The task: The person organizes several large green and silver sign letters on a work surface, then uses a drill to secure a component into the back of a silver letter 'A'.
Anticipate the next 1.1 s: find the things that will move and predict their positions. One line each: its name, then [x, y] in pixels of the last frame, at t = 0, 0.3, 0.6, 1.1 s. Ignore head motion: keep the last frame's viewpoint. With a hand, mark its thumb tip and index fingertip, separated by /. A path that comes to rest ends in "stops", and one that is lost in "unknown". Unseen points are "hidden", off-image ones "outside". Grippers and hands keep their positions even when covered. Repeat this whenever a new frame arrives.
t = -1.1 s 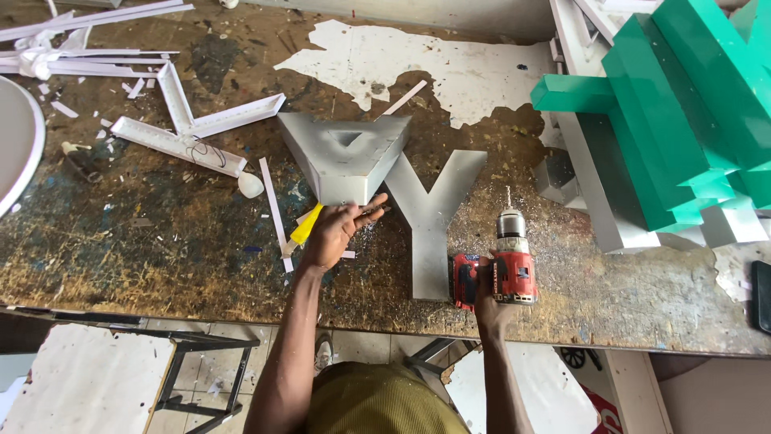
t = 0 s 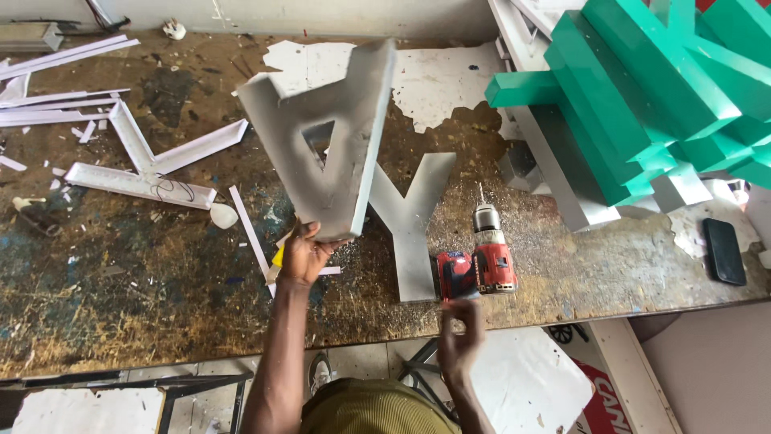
silver letter A: [328, 145] [324, 149] [293, 181] [364, 164]
left hand: [319, 228]/[318, 202] [265, 229]/[275, 199] [213, 243]/[237, 203] [303, 181]/[324, 189]
right hand: [445, 308]/[447, 308] [429, 188]/[431, 171] [407, 186]/[410, 195] [411, 219]/[406, 222]

